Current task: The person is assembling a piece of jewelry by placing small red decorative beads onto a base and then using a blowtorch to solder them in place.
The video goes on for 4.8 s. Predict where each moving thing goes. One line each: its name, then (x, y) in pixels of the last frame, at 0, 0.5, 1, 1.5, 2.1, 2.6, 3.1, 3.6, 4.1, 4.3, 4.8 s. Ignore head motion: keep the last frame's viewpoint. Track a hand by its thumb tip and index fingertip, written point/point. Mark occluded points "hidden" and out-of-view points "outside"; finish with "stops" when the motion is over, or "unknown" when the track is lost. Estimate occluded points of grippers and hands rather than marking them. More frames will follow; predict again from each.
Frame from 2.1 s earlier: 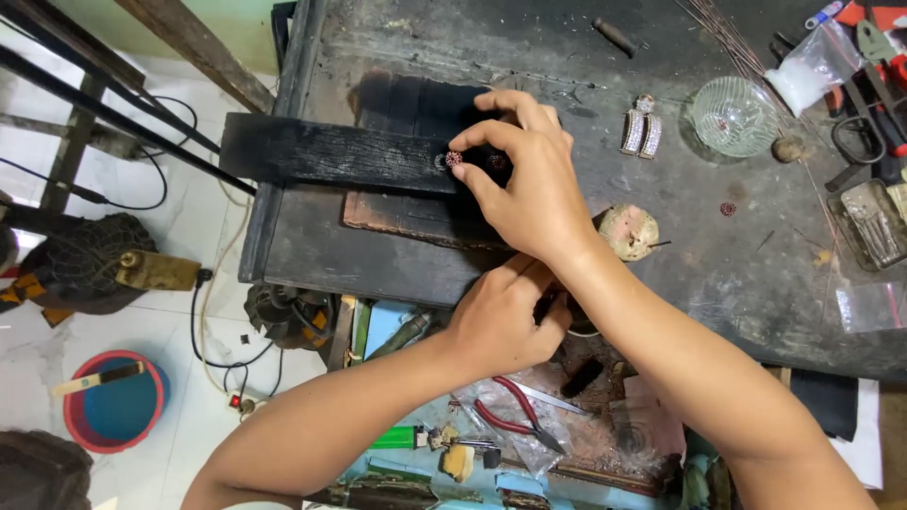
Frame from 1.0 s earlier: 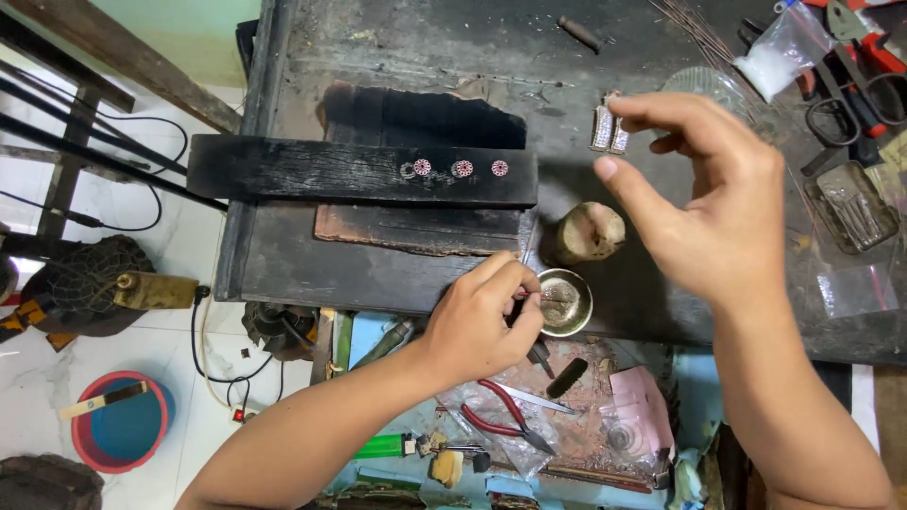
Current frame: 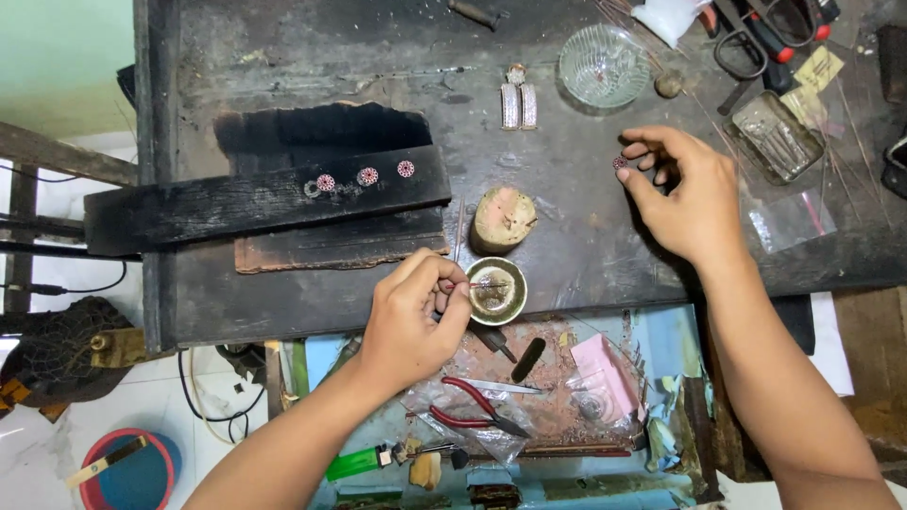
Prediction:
round red jeweled bead: (619, 163) (571, 173) (554, 241) (540, 262) (520, 287) (518, 289) (516, 289) (517, 288) (517, 288) (516, 288) (526, 269)
right hand: (629, 173)/(624, 139) (573, 185)/(587, 145) (558, 256)/(555, 228) (540, 282)/(547, 248) (523, 303)/(525, 274) (523, 301)/(522, 276) (522, 303)/(520, 278) (522, 301)/(520, 276) (523, 300)/(518, 276) (521, 300)/(517, 275) (530, 284)/(529, 253)

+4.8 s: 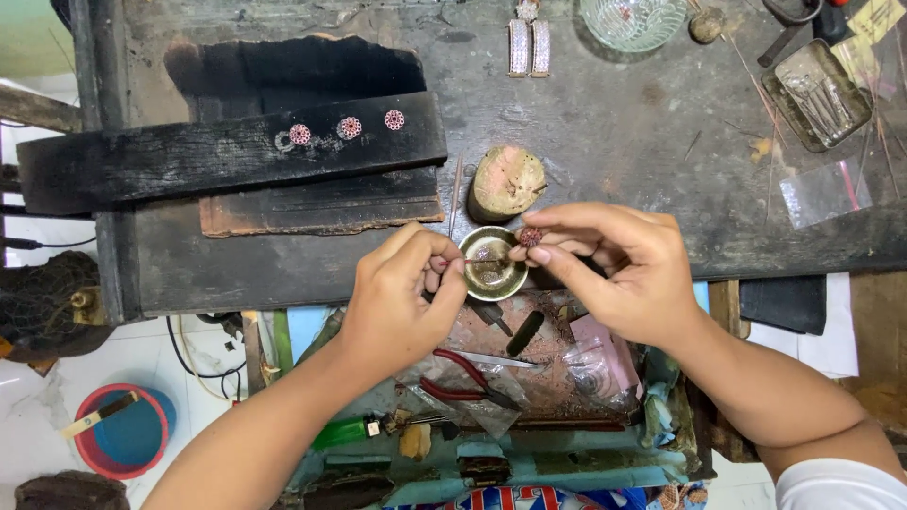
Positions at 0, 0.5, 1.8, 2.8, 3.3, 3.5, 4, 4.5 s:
round red jeweled bead: (530, 237) (535, 229) (521, 254) (521, 255) (538, 228) (547, 225) (541, 225) (526, 248)
right hand: (533, 253)/(535, 219) (536, 247)/(539, 215) (530, 266)/(525, 240) (528, 264)/(521, 242) (543, 241)/(540, 213) (548, 241)/(547, 211) (540, 243)/(546, 213) (532, 264)/(529, 235)

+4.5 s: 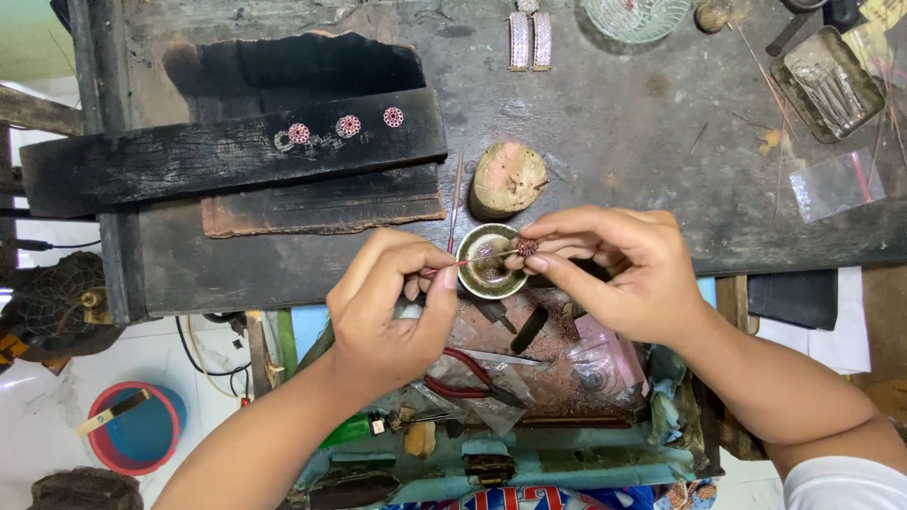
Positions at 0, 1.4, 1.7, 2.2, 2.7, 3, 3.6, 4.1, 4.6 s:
round red jeweled bead: (527, 246) (523, 255) (531, 239) (541, 224) (541, 222) (536, 232) (526, 250) stops
right hand: (533, 262)/(531, 233) (531, 265)/(523, 238) (540, 251)/(531, 224) (540, 245)/(547, 205) (545, 238)/(547, 207) (536, 253)/(539, 216) (528, 268)/(528, 233) stops

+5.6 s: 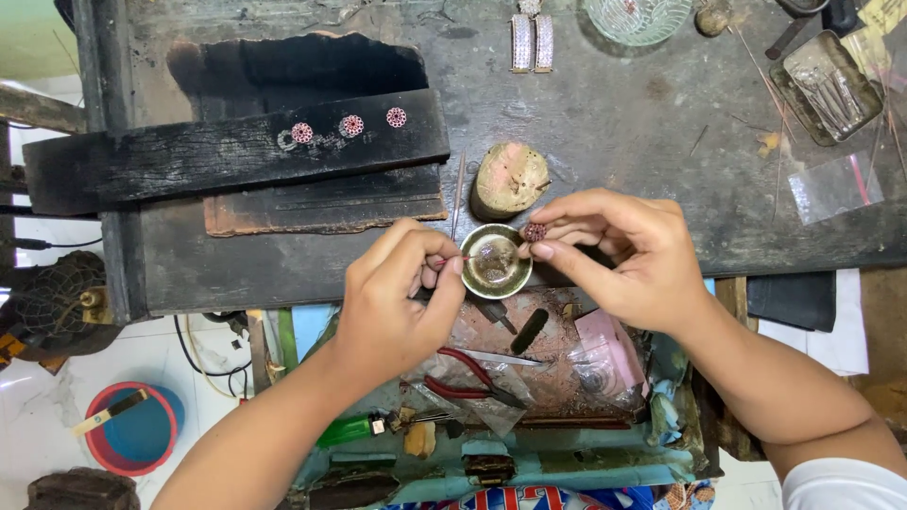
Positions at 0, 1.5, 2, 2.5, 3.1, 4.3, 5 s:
round red jeweled bead: (533, 232) (545, 219) (531, 241) (526, 251) (525, 250) (547, 222) (544, 220)
right hand: (540, 248)/(538, 219) (546, 239)/(553, 205) (536, 258)/(536, 226) (534, 266)/(531, 232) (532, 265)/(531, 233) (545, 248)/(554, 207) (545, 238)/(549, 204)

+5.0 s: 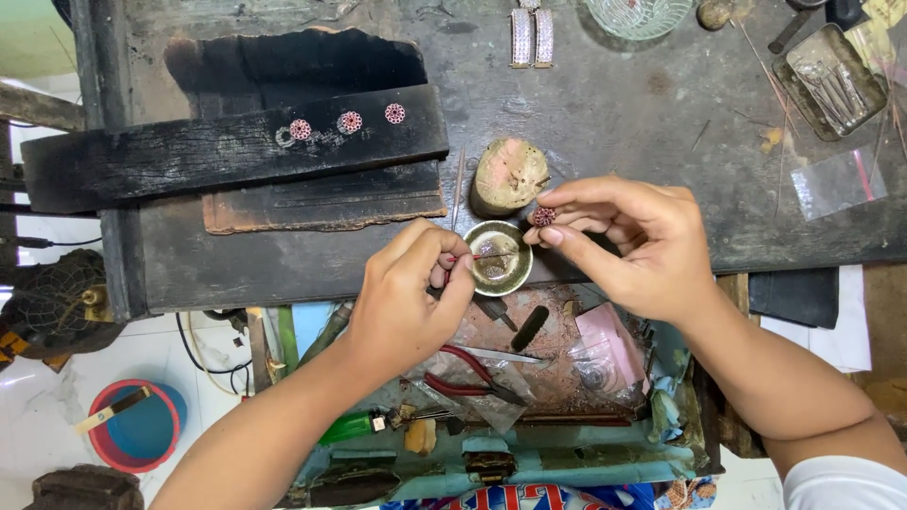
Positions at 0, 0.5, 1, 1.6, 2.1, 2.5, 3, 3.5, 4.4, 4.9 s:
round red jeweled bead: (543, 217) (532, 234) (527, 244) (525, 245) (525, 246) (531, 234) (537, 227) (531, 238) (525, 250) (526, 250)
left hand: (463, 262)/(465, 263) (446, 261)/(448, 258) (453, 263)/(454, 256) (455, 262)/(456, 255) (454, 265)/(456, 255) (451, 256)/(456, 259) (461, 262)/(463, 263) (442, 259)/(449, 265) (453, 263)/(456, 257) (455, 262)/(458, 257)
right hand: (543, 235)/(547, 201) (540, 249)/(536, 218) (537, 256)/(529, 226) (536, 258)/(528, 228) (535, 257)/(529, 228) (540, 250)/(534, 222) (540, 245)/(539, 212) (537, 254)/(535, 224) (531, 262)/(529, 233) (532, 264)/(527, 233)

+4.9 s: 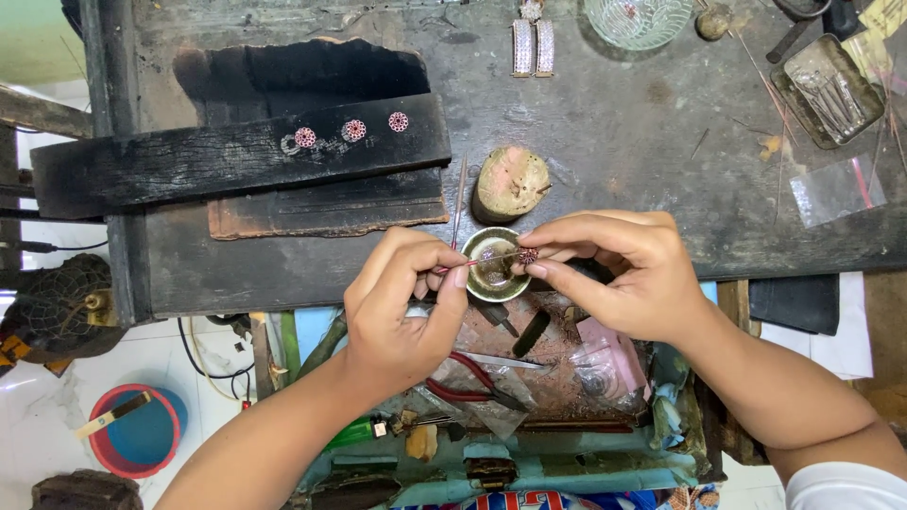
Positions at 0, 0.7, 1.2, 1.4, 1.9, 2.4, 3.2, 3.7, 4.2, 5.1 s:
round red jeweled bead: (527, 256) (528, 254) (528, 255) (528, 256) (528, 255) (530, 251) (514, 267) (510, 277) (321, 187) (275, 148)
thin red-handled applicator wire: (475, 262) (475, 263) (476, 263) (475, 263) (474, 265) (464, 263) (468, 296) stops
left hand: (458, 268)/(461, 262) (456, 269)/(459, 263) (458, 266)/(462, 265) (456, 267)/(458, 264) (457, 269)/(461, 268) (444, 262)/(451, 269) (500, 289)/(495, 257) (504, 292)/(501, 269) (326, 195)/(320, 185) (266, 155)/(267, 131)
right hand: (533, 270)/(528, 240) (535, 267)/(529, 238) (535, 265)/(527, 239) (536, 266)/(528, 240) (536, 264)/(527, 240) (536, 261)/(528, 234) (526, 284)/(521, 238) (524, 293)/(515, 244) (530, 294)/(509, 244) (530, 327)/(502, 269)

